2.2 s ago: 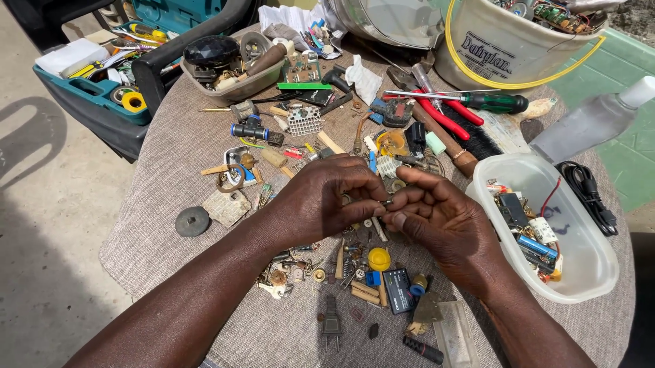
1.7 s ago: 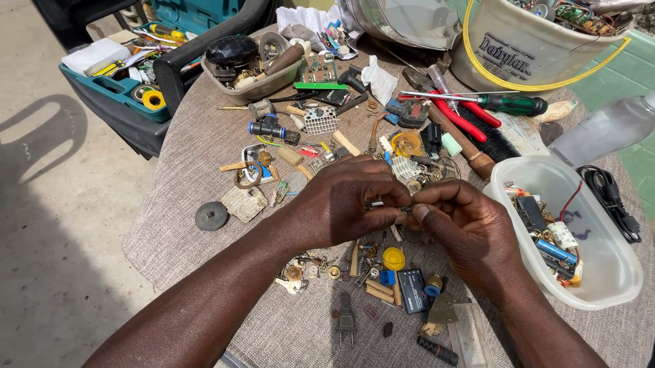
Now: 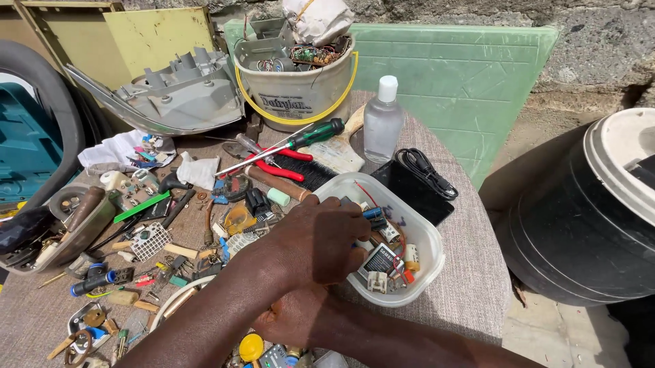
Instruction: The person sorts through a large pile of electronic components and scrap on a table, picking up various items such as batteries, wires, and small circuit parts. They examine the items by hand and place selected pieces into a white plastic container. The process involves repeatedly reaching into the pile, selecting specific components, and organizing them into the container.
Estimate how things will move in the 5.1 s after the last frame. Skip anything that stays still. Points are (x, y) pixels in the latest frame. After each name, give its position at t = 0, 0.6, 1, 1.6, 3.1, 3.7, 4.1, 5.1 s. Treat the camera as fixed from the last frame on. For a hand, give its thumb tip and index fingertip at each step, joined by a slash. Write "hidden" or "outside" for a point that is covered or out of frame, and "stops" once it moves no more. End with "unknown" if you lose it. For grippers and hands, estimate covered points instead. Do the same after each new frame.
slim silver metal clip: hidden hidden hidden hidden hidden (222, 214) (217, 222) (221, 236)
left hand: (363, 251)/(363, 248) (316, 234)/(342, 233) (319, 201)/(349, 205) (332, 219)/(341, 223) (353, 221)/(355, 218) (209, 212)/(213, 199) (204, 227)/(208, 211) (221, 247)/(221, 234)
right hand: (243, 315)/(247, 313) (244, 304)/(270, 308) (251, 299)/(236, 294) (248, 303)/(271, 306) (260, 292)/(282, 300) (256, 241)/(246, 224) (242, 227)/(239, 212) (240, 240)/(247, 231)

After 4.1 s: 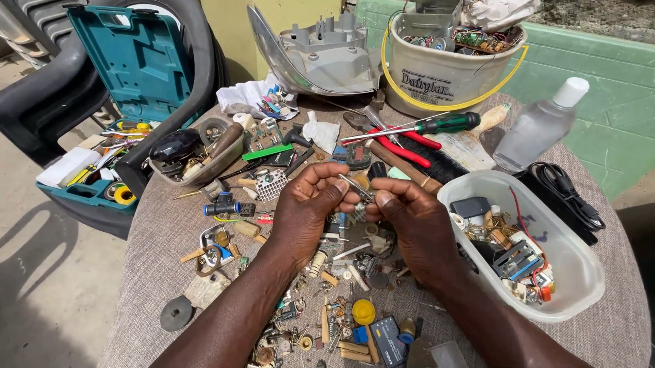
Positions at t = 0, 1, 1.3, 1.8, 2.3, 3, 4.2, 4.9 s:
slim silver metal clip: (356, 187) (361, 202) (364, 203) (368, 206) (368, 207) (370, 207) (377, 203) (375, 203)
left hand: (344, 188)/(347, 174) (361, 212)/(361, 200) (360, 210)/(360, 199) (363, 211)/(366, 202) (363, 211)/(366, 207) (368, 215)/(368, 213) (366, 213)/(369, 205) (360, 218)/(369, 213)
right hand: (383, 198)/(376, 184) (378, 211)/(384, 204) (378, 213)/(386, 211) (382, 211)/(389, 215) (378, 215)/(385, 226) (382, 223)/(399, 226) (396, 218)/(411, 210) (397, 216)/(380, 206)

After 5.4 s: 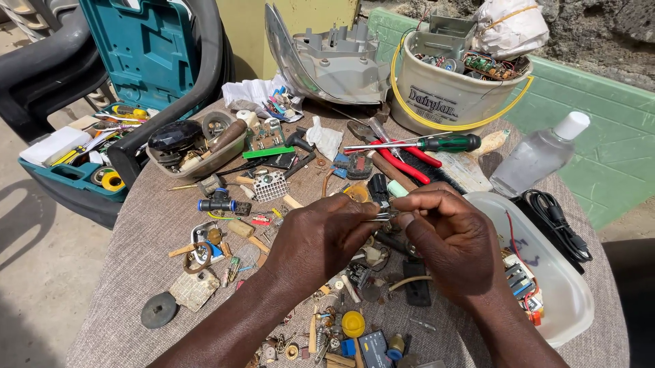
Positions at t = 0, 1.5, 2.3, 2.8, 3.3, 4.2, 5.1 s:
slim silver metal clip: (382, 216) (373, 207) (369, 199) (355, 207) (362, 219) (357, 208) (364, 225)
left hand: (371, 224)/(377, 212) (370, 218)/(376, 193) (359, 210)/(373, 193) (345, 213)/(367, 192) (353, 221)/(370, 210) (357, 209)/(377, 205) (383, 228)/(376, 217)
right hand: (401, 216)/(393, 208) (407, 218)/(406, 207) (403, 215)/(389, 210) (402, 222)/(380, 203) (384, 221)/(373, 204) (395, 222)/(379, 200) (387, 223)/(372, 214)

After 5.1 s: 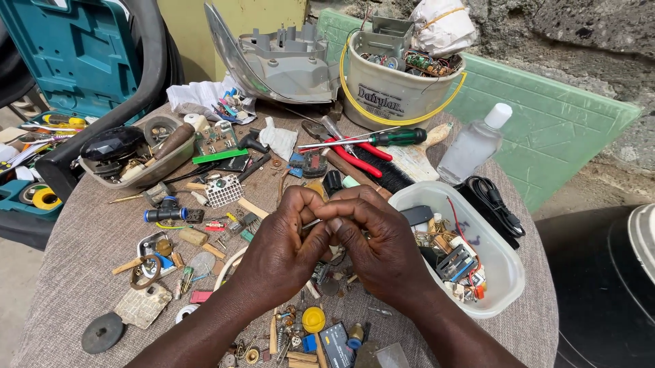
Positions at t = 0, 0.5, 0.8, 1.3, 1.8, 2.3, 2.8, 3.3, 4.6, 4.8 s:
short wooden dowel: (276, 288) (276, 288) (276, 288) (276, 288) (289, 278) hidden hidden hidden hidden hidden
left hand: (331, 225)/(325, 215) (267, 216)/(280, 207) (241, 234)/(251, 235) (243, 248)/(248, 241) (250, 243)/(256, 232) (250, 268)/(267, 269) (258, 341)/(265, 337) (255, 282)/(283, 271) (251, 280)/(261, 274) (253, 279)/(265, 270)
right hand: (333, 220)/(318, 212) (432, 220)/(414, 210) (308, 279)/(302, 274) (286, 286)/(272, 272) (298, 287)/(300, 280) outside/(307, 356) (311, 294)/(309, 300) (303, 289)/(295, 302) (313, 357)/(315, 352) (311, 351)/(311, 350)

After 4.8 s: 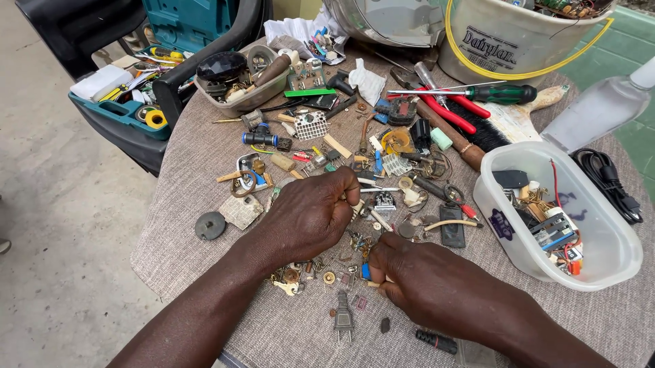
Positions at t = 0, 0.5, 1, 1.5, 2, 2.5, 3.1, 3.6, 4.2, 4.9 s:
ribbed cream plastic piece: (356, 210) (359, 216) (340, 171) (317, 172) hidden hidden hidden hidden (535, 209) hidden
bunch of wooden dowels: (376, 284) (392, 289) (394, 292) (403, 216) (412, 214) (420, 213) (484, 212) (542, 212) stops
wooden dowel: (379, 294) (379, 294) (379, 294) (379, 294) (383, 296) (412, 203) hidden hidden hidden hidden
short beige hose: (451, 222) (451, 222) (451, 222) (451, 222) (451, 222) (451, 222) (451, 222) (451, 222) (451, 222) (438, 236)
left hand: (339, 209)/(352, 203) (354, 221)/(350, 212) (324, 183)/(329, 172) (312, 161)/(331, 159) (359, 259)/(371, 242) (344, 187)/(344, 192) (294, 161)/(312, 156) (473, 183)/(491, 194) (510, 197)/(557, 197) (278, 253)/(294, 231)
right hand: (383, 286)/(383, 285) (393, 292)/(399, 292) (395, 299)/(398, 293) (404, 214)/(394, 210) (384, 312)/(392, 296) (416, 187)/(400, 206) (406, 184)/(392, 186) (581, 134)/(538, 159) (637, 110)/(599, 125) (466, 231)/(436, 217)

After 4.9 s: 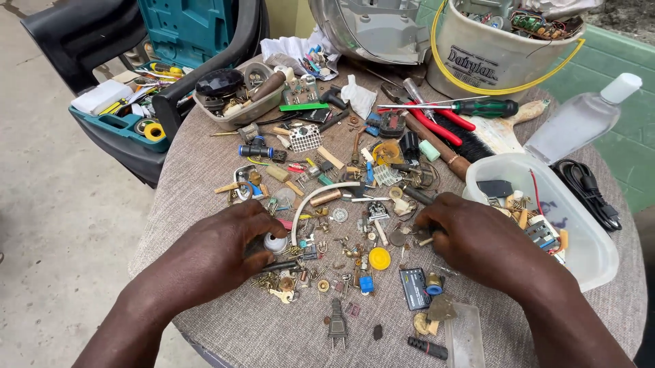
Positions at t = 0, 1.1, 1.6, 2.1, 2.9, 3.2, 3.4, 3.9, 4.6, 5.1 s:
white round plastic cap: (275, 241) hidden hidden hidden hidden hidden hidden hidden (337, 222) (337, 222)
black and blue pipe fitting: (260, 151) (260, 151) (260, 151) (260, 151) (260, 151) (260, 151) (260, 151) (260, 151) (271, 152) (252, 128)
left hand: (272, 258)/(288, 237) (336, 166)/(343, 165) (301, 154)/(313, 149) (306, 167)/(311, 168) (306, 171)/(302, 171) (321, 174)/(312, 168) (353, 186)/(347, 164) (314, 145)/(314, 150) (244, 147)/(267, 134) (241, 120)/(246, 112)
right hand: (451, 237)/(423, 223) (429, 210)/(415, 204) (432, 237)/(415, 228) (500, 190)/(501, 184) (404, 205)/(399, 197) (393, 208)/(391, 204) (390, 201)/(391, 177) (503, 180)/(504, 185) (407, 209)/(401, 202) (404, 208)/(398, 203)

